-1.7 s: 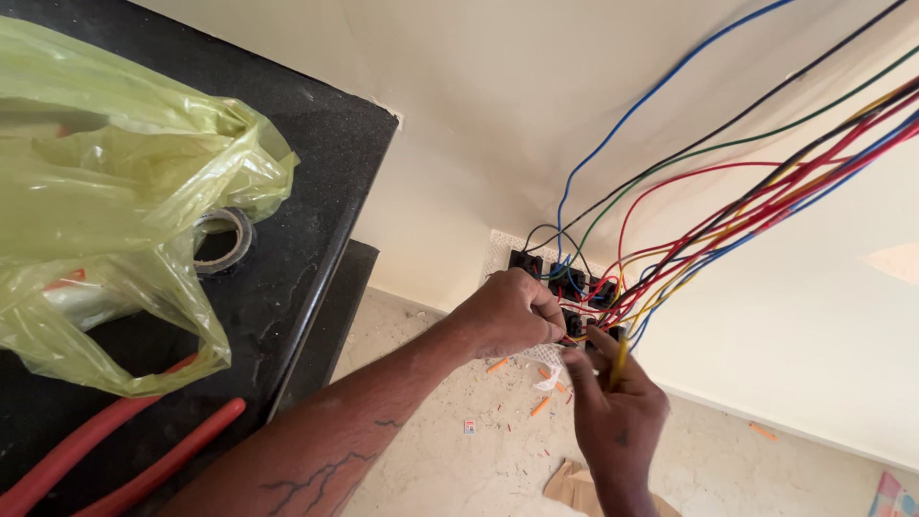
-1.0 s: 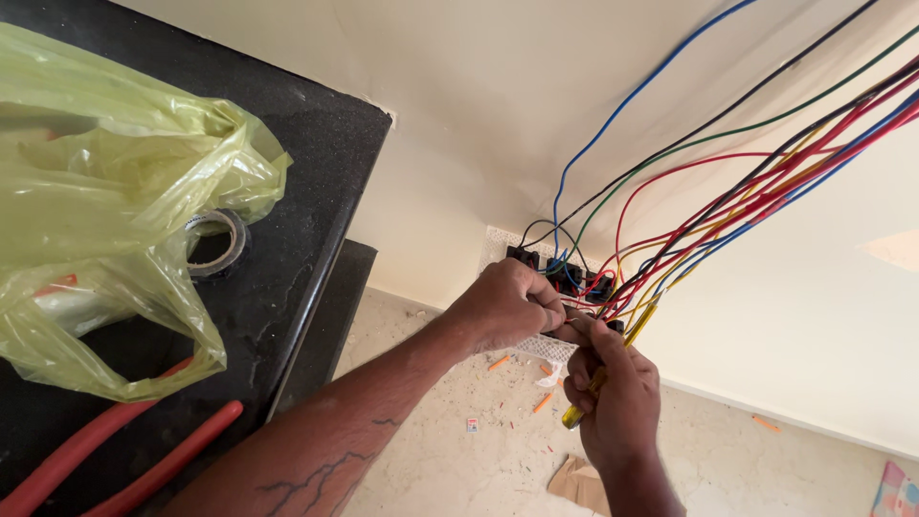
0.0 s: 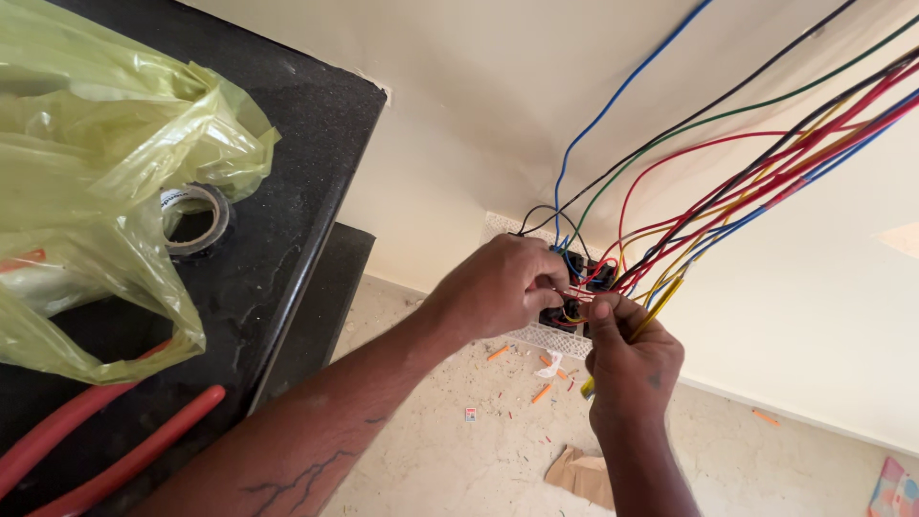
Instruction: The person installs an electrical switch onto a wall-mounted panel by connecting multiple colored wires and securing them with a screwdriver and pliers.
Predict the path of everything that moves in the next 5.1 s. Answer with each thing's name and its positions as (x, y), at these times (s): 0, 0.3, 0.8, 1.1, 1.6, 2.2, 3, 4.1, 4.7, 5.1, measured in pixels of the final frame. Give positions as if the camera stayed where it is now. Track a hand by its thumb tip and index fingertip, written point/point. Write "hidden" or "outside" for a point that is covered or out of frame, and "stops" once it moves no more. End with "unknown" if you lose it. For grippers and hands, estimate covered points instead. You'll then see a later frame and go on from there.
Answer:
yellow tester screwdriver: (639, 329) (602, 287) (677, 440) (649, 425) (622, 310) (599, 288) (595, 280) (581, 277) (577, 282) (564, 293)
left hand: (560, 303)/(558, 293) (552, 296)/(547, 299) (539, 290)/(531, 296) (534, 296)/(527, 298) (529, 282)/(523, 289) (528, 286)/(530, 292) (529, 291)/(527, 287) (527, 289)/(519, 292) (524, 287)/(525, 305) (524, 293)/(532, 303)
right hand: (596, 303)/(591, 304) (582, 293)/(586, 289) (627, 430)/(637, 425) (626, 446)/(634, 416) (618, 324)/(620, 311) (595, 297)/(587, 283) (589, 291)/(588, 271) (573, 292)/(586, 277) (576, 286)/(583, 274) (581, 290)/(597, 285)

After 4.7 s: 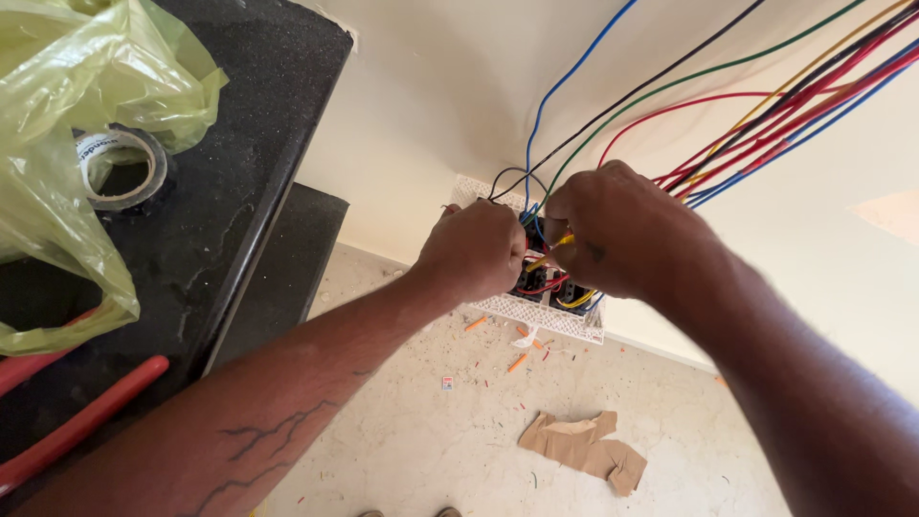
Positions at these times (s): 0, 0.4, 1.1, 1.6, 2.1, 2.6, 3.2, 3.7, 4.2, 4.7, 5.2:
yellow tester screwdriver: (554, 250) (541, 262) (562, 276) (495, 342) (503, 312) (495, 316) (490, 324) (490, 320) (494, 318) (497, 327) (480, 329)
left hand: (501, 256)/(502, 274) (500, 262)/(509, 272) (506, 258)/(502, 256) (499, 253)/(511, 261) (500, 256)/(504, 264) (514, 254)/(502, 249) (503, 258)/(501, 262) stops
right hand: (553, 254)/(561, 242) (558, 258)/(575, 253) (600, 298)/(608, 297) (471, 356)/(484, 337) (463, 323)/(516, 275) (447, 318)/(505, 270) (449, 321)/(508, 277) (445, 318)/(497, 275) (447, 317)/(474, 287) (461, 326)/(512, 281) (440, 327)/(505, 281)

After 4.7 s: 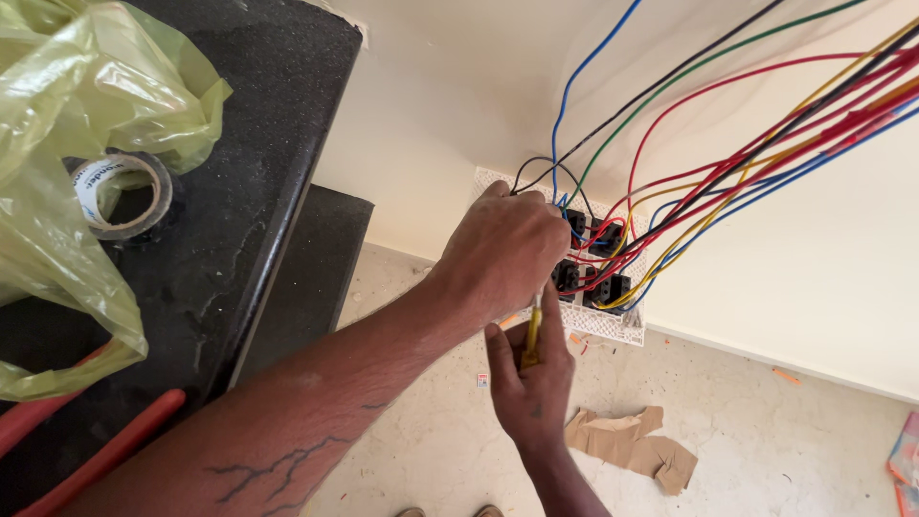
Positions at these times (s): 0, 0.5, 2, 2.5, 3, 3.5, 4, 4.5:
yellow tester screwdriver: (533, 329) (514, 332) (524, 317) (537, 318) (537, 315) (649, 342) (623, 271) (620, 263)
left hand: (531, 255)/(527, 258) (537, 243)/(530, 258) (537, 265)/(533, 263) (546, 255)/(537, 260) (542, 269)/(530, 257) (542, 255)/(532, 261) stops
right hand: (494, 329)/(547, 279) (472, 332)/(540, 279) (472, 322)/(505, 288) (487, 313)/(501, 309) (485, 314)/(506, 292) (639, 359)/(654, 331) (621, 285)/(635, 261) (616, 282)/(624, 250)

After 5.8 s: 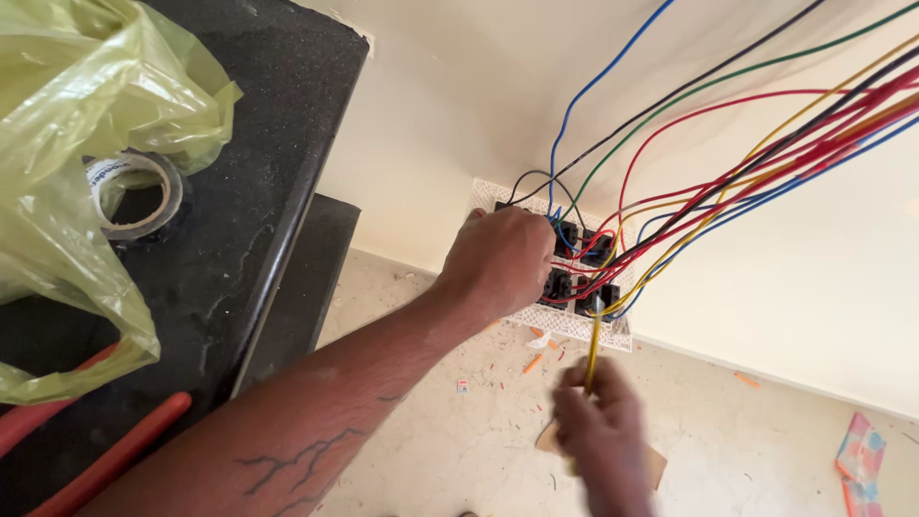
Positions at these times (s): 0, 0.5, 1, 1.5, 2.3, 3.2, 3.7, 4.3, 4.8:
yellow tester screwdriver: (593, 352) (543, 323) (532, 319) (525, 321) (524, 321) (518, 327) (521, 332) (535, 329) (544, 318)
white switch panel with black modules: (551, 264) (549, 265) (544, 264) (545, 265) (547, 266) (550, 267) (559, 271) (568, 275) (574, 275)
left hand: (533, 258)/(529, 270) (538, 270)/(529, 276) (525, 267)/(517, 269) (526, 266)/(521, 258) (519, 273)/(518, 261) (520, 267)/(524, 257) (528, 272)/(528, 269) (544, 278)/(532, 285) (546, 284)/(537, 289)
right hand: (555, 378)/(562, 366) (491, 333)/(521, 296) (478, 327)/(495, 310) (472, 317)/(489, 319) (468, 314)/(491, 315) (466, 314)/(492, 309) (476, 319)/(501, 295) (489, 322)/(518, 297) (493, 318)/(521, 292)

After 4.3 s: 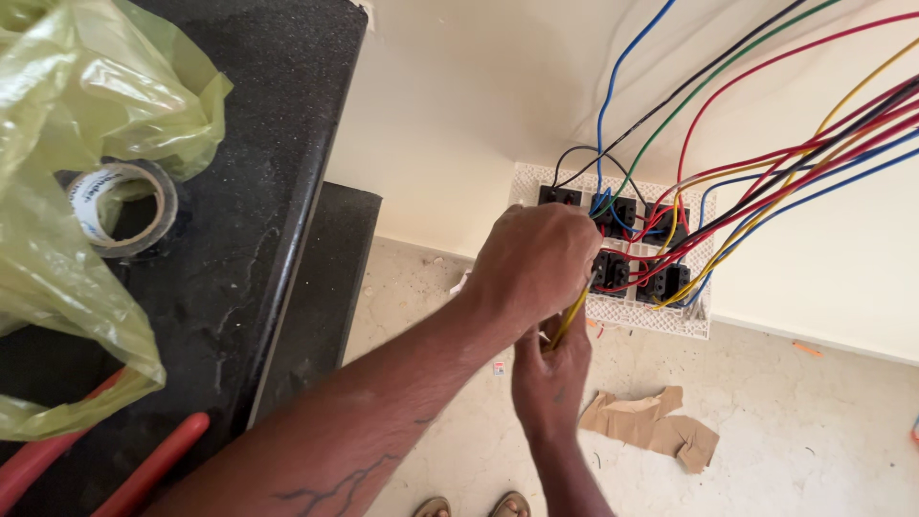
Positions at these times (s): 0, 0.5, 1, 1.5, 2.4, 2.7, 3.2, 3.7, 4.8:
yellow tester screwdriver: (573, 310) (582, 298) (581, 309) (643, 353) (674, 307) (664, 308) (682, 302) (681, 287) (681, 340)
white switch panel with black modules: (607, 250) (613, 250) (615, 251) (622, 254) (593, 242) stops
short red wire: hidden hidden hidden hidden (589, 262) (588, 267) (594, 267) (616, 265) (624, 286)
left hand: (580, 255)/(568, 263) (583, 261)/(574, 268) (589, 261)/(574, 268) (587, 263)/(572, 274) (566, 250)/(566, 245) (565, 252)/(570, 249) (563, 250)/(566, 250) (601, 291)/(580, 264) (602, 290)/(598, 290)
right hand: (522, 306)/(552, 277) (527, 301)/(556, 272) (531, 310)/(561, 285) (591, 320)/(609, 309) (599, 292)/(623, 276) (596, 292)/(614, 277) (637, 281)/(630, 288) (605, 276)/(597, 282) (626, 310)/(624, 301)

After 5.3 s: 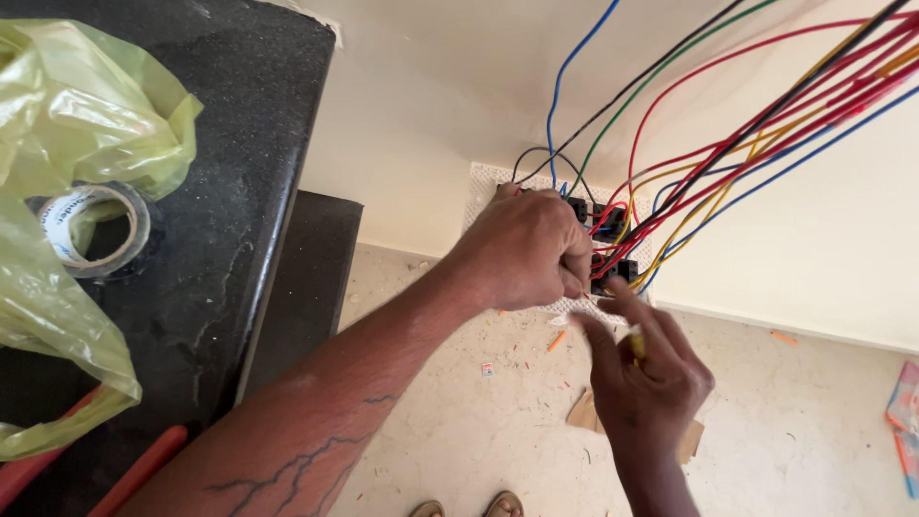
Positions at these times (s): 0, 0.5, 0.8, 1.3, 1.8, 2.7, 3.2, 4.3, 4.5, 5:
yellow tester screwdriver: (636, 345) (646, 301) (641, 328) (648, 303) (656, 319) (652, 317) (638, 304) (599, 263) (598, 268) (645, 299)
short red wire: (593, 277) (588, 277) (583, 279) (586, 277) (590, 280) (589, 282) (576, 283) (567, 247) (566, 245) hidden
left hand: (574, 293)/(572, 289) (568, 277)/(561, 274) (569, 278)/(565, 271) (571, 286)/(571, 280) (578, 287)/(572, 280) (577, 288)/(582, 282) (569, 272)/(574, 268) (550, 254)/(544, 254) (540, 260)/(530, 256) (538, 243)/(529, 251)
right hand: (587, 313)/(620, 284) (605, 282)/(583, 301) (585, 293)/(592, 284) (609, 285)/(585, 299) (596, 293)/(599, 295) (617, 290)/(592, 281) (594, 281)/(579, 289) (574, 256)/(574, 250) (567, 263)/(575, 251) (648, 329)/(651, 300)

